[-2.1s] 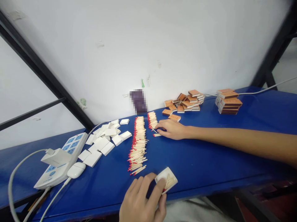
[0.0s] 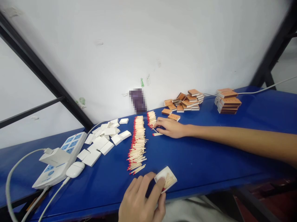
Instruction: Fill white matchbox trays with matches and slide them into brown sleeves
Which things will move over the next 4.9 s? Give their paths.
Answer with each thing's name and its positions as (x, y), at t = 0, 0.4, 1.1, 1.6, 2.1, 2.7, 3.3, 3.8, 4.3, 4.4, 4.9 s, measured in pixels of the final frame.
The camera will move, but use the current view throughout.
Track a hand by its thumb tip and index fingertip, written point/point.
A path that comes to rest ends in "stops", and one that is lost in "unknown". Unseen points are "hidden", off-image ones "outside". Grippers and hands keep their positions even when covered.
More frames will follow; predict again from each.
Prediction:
right hand: (158, 130)/(154, 130) (157, 131)/(154, 131) (157, 133)/(152, 134) (158, 131)/(155, 133) (158, 131)/(155, 134) (158, 130)/(159, 133) stops

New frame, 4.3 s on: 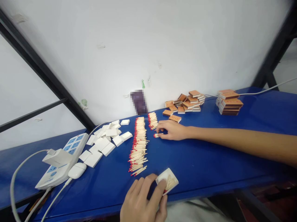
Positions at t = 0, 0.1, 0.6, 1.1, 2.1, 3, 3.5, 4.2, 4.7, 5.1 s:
right hand: (157, 136)/(159, 135) (158, 136)/(159, 135) (159, 133)/(160, 135) (159, 134)/(158, 136) (159, 131)/(155, 131) (159, 132)/(154, 130) (159, 132)/(161, 135) (159, 131)/(155, 130) stops

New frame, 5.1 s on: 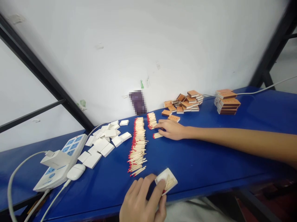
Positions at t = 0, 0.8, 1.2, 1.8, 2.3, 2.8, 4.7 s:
small bunch of red-tipped matches: (157, 135) (157, 135) (157, 135) (157, 135) (157, 135) (157, 135) (162, 141)
left hand: (158, 192)/(164, 182) (157, 191)/(164, 181) (158, 192)/(164, 182) (157, 191)/(164, 181) (157, 191)/(164, 180) (158, 191)/(162, 175) unknown
right hand: (159, 131)/(155, 130) (159, 131)/(155, 131) (160, 131)/(159, 134) (161, 132)/(159, 135) (161, 133)/(161, 135) (160, 139)/(159, 136) (166, 139)/(171, 141)

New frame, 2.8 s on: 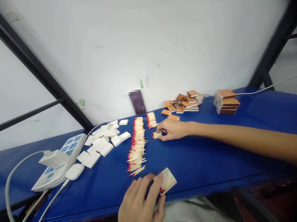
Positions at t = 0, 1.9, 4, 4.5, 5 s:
small bunch of red-tipped matches: (157, 135) (162, 141) (161, 137) (160, 141) (160, 179)
right hand: (160, 138)/(159, 136) (165, 139)/(170, 141) (165, 138)/(167, 139) (165, 143)/(165, 145) (166, 183)/(167, 183)

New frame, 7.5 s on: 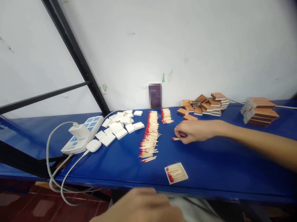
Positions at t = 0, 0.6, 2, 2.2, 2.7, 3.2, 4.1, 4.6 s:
few red-tipped matches: (176, 139) (175, 171) (177, 167) hidden hidden hidden hidden hidden
right hand: (184, 141)/(185, 141) (185, 176)/(183, 175) (180, 171)/(185, 168) (180, 172)/(184, 171) (180, 174)/(185, 173) (179, 175)/(181, 175) (178, 172)/(183, 173) (181, 169)/(180, 172)

